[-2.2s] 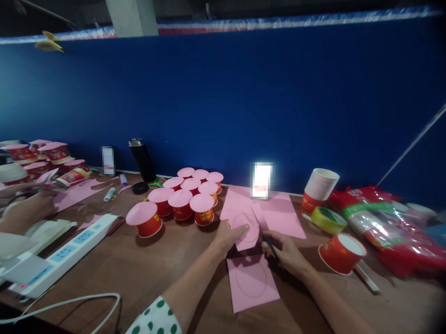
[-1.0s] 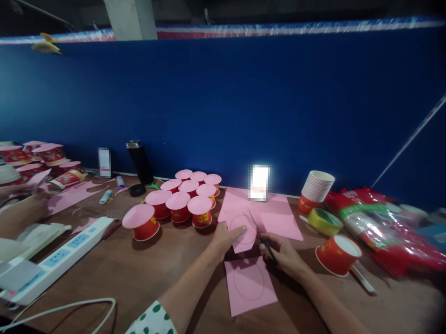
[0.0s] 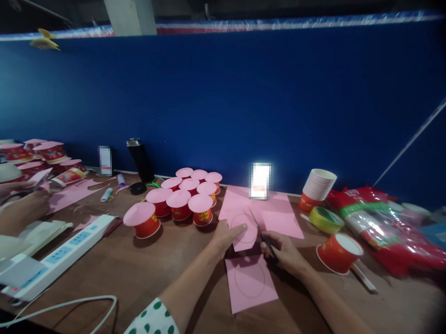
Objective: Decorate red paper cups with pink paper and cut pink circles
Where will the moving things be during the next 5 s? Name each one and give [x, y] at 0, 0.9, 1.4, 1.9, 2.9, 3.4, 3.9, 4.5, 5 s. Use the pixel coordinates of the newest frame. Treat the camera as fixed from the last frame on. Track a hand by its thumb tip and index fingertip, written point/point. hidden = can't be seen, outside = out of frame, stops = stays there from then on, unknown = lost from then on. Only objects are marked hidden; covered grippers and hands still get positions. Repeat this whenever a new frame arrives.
left hand: [249, 225]/[244, 222] [249, 224]/[244, 222] [249, 224]/[245, 223] [249, 224]/[244, 222] [248, 224]/[243, 222] [249, 225]/[244, 223] [248, 225]/[242, 221] [249, 224]/[243, 221] [236, 213]/[247, 220]
right hand: [260, 244]/[256, 239] [260, 245]/[255, 240] [259, 245]/[257, 240] [260, 246]/[256, 240] [259, 247]/[256, 241] [259, 247]/[256, 240] [260, 246]/[256, 240] [260, 247]/[256, 240] [263, 235]/[261, 238]

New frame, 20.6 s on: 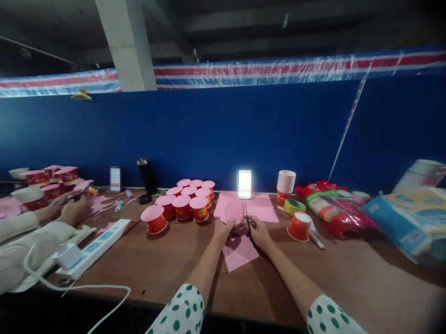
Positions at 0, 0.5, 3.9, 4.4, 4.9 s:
black-handled scissors: [247, 221] [247, 221] [252, 212] [249, 212] [248, 212]
left hand: [237, 219]/[235, 217] [237, 219]/[235, 216] [238, 209]/[234, 215] [234, 212]/[231, 214] unknown
right hand: [244, 221]/[242, 218] [244, 221]/[243, 217] [248, 212]/[247, 213] [245, 213]/[243, 215] [244, 216]/[242, 212]

